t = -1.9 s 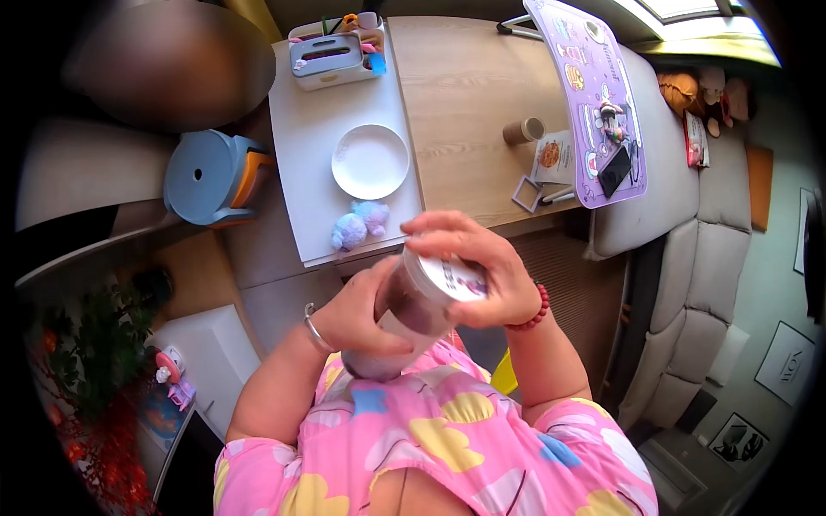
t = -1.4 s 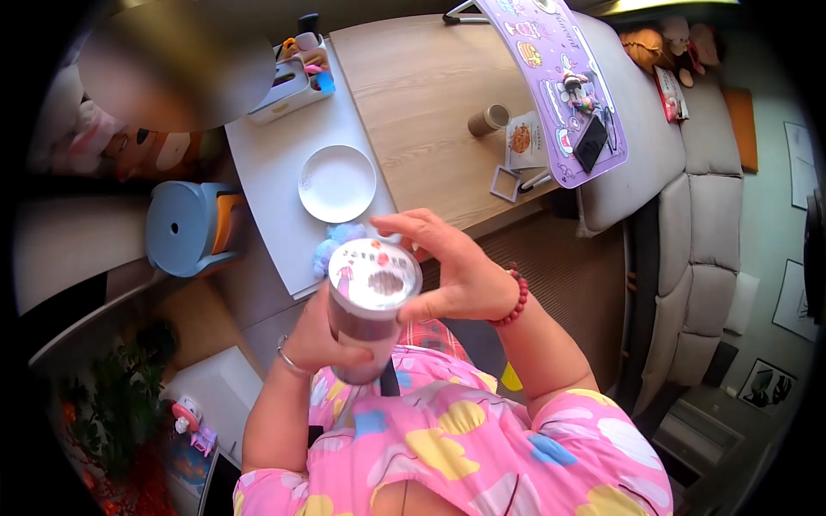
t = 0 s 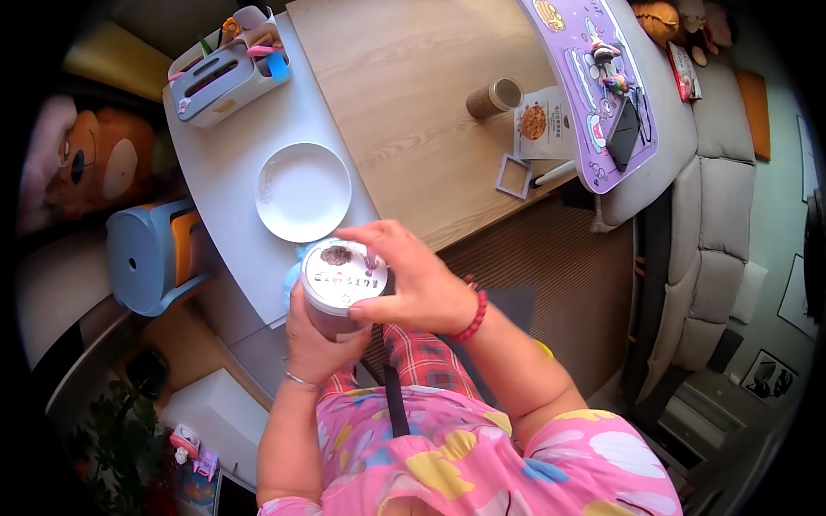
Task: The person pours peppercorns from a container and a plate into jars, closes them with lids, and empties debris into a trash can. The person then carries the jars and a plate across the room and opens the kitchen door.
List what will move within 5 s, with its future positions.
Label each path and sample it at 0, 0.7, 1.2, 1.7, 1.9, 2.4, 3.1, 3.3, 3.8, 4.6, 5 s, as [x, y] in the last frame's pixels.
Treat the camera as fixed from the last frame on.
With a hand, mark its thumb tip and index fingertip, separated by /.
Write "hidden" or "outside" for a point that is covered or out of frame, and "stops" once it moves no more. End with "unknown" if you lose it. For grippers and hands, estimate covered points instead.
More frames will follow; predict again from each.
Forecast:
large clear jar with printed white lid: [342, 290] [382, 278] [383, 257] [387, 248] [381, 278] [366, 313] [329, 330] [312, 334] [261, 358] [197, 420] [174, 472]
small peppercorn jar with gold lid: [493, 99] [493, 99] [493, 99] [493, 99] [493, 99] [479, 108] [300, 186] [301, 187] [319, 176] [345, 192] [492, 351]
white plate: [303, 192] [303, 192] [303, 192] [303, 192] [303, 192] [303, 192] [303, 192] [303, 192] [307, 191] [318, 211] [441, 352]
left hand: [369, 329]/[316, 274] [386, 323]/[377, 255] [391, 301]/[364, 238] [404, 295]/[366, 239] [392, 321]/[357, 259] [374, 354]/[339, 296] [343, 369]/[301, 317] [331, 373]/[284, 324] [287, 385]/[261, 351] [211, 436]/[189, 403] [172, 495]/[152, 444]
right hand: [356, 315]/[346, 232] [394, 290]/[376, 207] [405, 274]/[395, 202] [385, 255]/[387, 195] [469, 123]/[495, 95] [482, 111]/[504, 79] [309, 199]/[283, 171] [327, 187]/[343, 157] [339, 209]/[347, 203] [368, 241]/[364, 219] [474, 386]/[472, 351]

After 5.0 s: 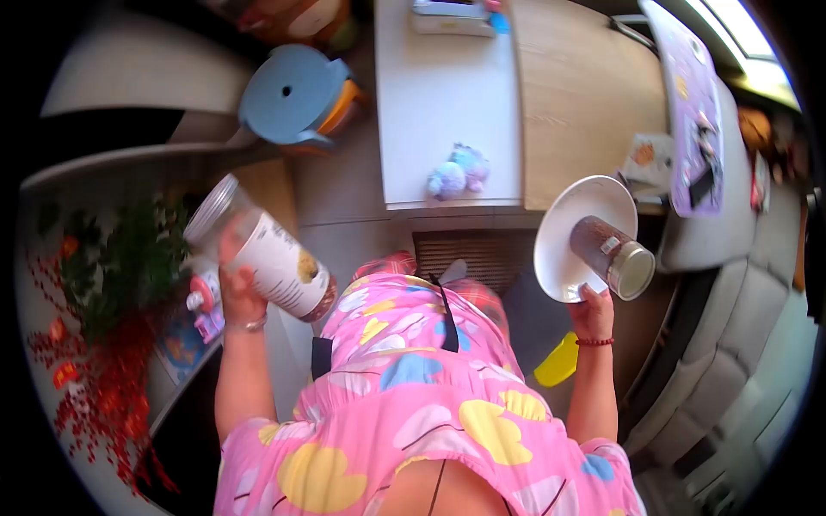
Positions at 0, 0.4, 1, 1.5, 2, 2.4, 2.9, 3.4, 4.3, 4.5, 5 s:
large clear jar with printed white lid: [262, 252] [320, 313] [324, 218] [352, 271] [362, 377] [325, 342] [268, 299] [276, 301] [347, 466] [345, 469] [358, 480]
small peppercorn jar with gold lid: [610, 255] [633, 342] [565, 450] [478, 477] [458, 478] [467, 485] [478, 486] [467, 493] [468, 507] stops
white plate: [583, 239] [620, 327] [565, 427] [492, 454] [472, 459] [479, 466] [489, 466] [477, 475] [475, 497] [476, 499] [469, 496]
left hand: [243, 269]/[246, 216] [297, 342]/[282, 253] [297, 223]/[333, 136] [340, 288]/[381, 207] [349, 405]/[380, 331] [307, 375]/[343, 279] [245, 331]/[277, 233] [254, 319]/[285, 246] [335, 482]/[357, 446] [336, 485]/[355, 449] [351, 497]/[370, 460]
right hand: [584, 286]/[585, 265] [606, 367]/[614, 348] [526, 452]/[539, 439] [459, 476]/[475, 466] [442, 483]/[456, 473] [443, 488]/[459, 477] [450, 492]/[472, 477] [440, 497]/[462, 483] [444, 514]/[463, 504] [447, 515]/[464, 505] [440, 513]/[458, 501]

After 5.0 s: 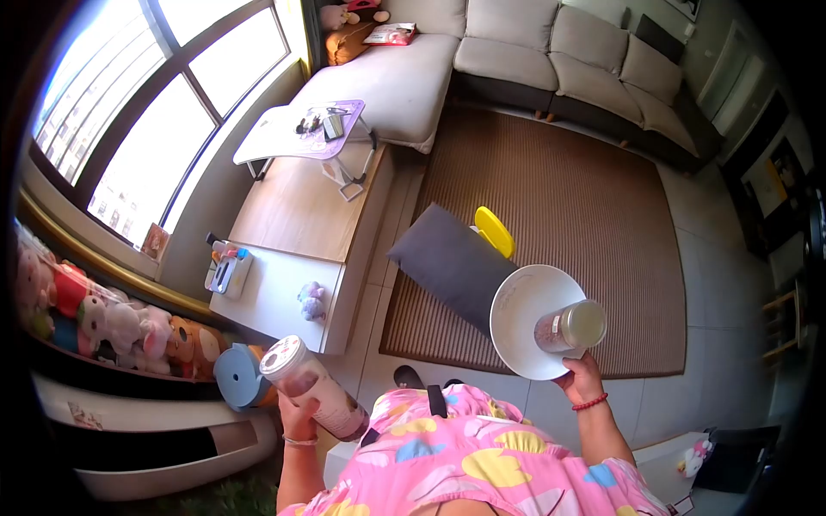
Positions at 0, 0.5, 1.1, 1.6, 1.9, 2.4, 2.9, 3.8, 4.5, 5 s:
large clear jar with printed white lid: [312, 390] [292, 372] [391, 346] [548, 325] [628, 301] [710, 323] [746, 301] [770, 284] [779, 244] [763, 209]
small peppercorn jar with gold lid: [570, 328] [552, 333] [610, 420] [652, 457] [662, 474] [706, 460] [750, 419] [785, 361] [795, 303] [789, 246]
white plate: [537, 322] [520, 319] [595, 401] [649, 436] [660, 451] [706, 444] [747, 405] [781, 352] [791, 297] [786, 242]
left hand: [314, 401]/[295, 368] [282, 377]/[276, 344] [383, 352]/[384, 307] [555, 332]/[547, 289] [638, 304]/[626, 276] [719, 325]/[707, 305] [753, 303]/[743, 287] [774, 284]/[766, 272] [783, 243]/[776, 235] [766, 208]/[758, 200]
right hand: [564, 363]/[561, 337] [539, 365]/[539, 345] [592, 448]/[596, 432] [631, 473]/[638, 460] [642, 481]/[646, 474] [697, 467]/[697, 463] [743, 423]/[742, 420] [782, 366]/[780, 365] [795, 308]/[792, 308] [790, 253]/[788, 251]

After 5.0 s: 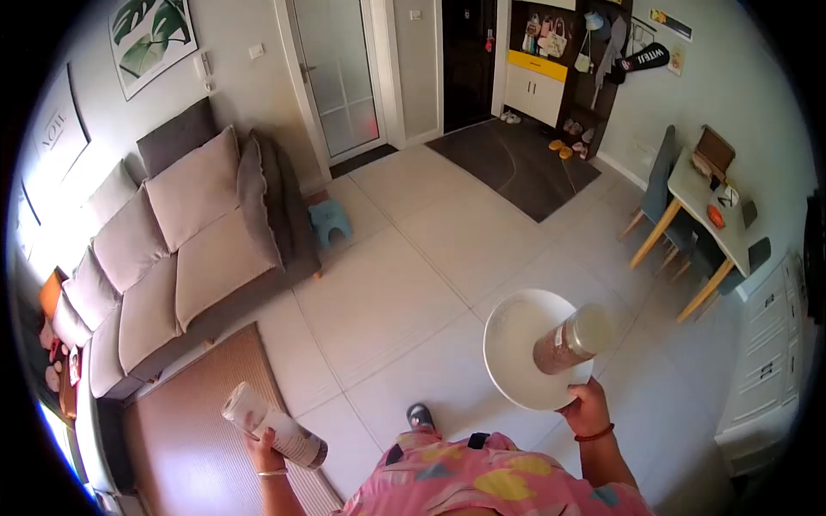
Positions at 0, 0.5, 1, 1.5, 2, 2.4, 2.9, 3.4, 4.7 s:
large clear jar with printed white lid: [275, 427] [347, 213] [305, 211] [340, 105] [349, 86] [337, 76] [332, 75] [328, 76] [317, 82]
small peppercorn jar with gold lid: [572, 341] [506, 209] [435, 136] [398, 106] [368, 94] [346, 89] [343, 80] [342, 78] [323, 83]
white plate: [537, 350] [481, 219] [420, 144] [386, 112] [367, 96] [345, 89] [344, 80] [340, 78] [329, 82]
left hand: [268, 431]/[251, 409] [343, 212]/[335, 203] [304, 202]/[288, 209] [343, 102]/[334, 104] [355, 85]/[347, 89] [341, 75]/[336, 80] [336, 73]/[330, 80] [332, 73]/[327, 80] [321, 78]/[315, 86]
right hand: [573, 386]/[564, 370] [516, 233]/[509, 227] [447, 142]/[442, 145] [406, 107]/[403, 111] [385, 91]/[380, 95] [360, 85]/[356, 88] [356, 74]/[352, 80] [352, 76]/[352, 80] [300, 82]/[302, 85]

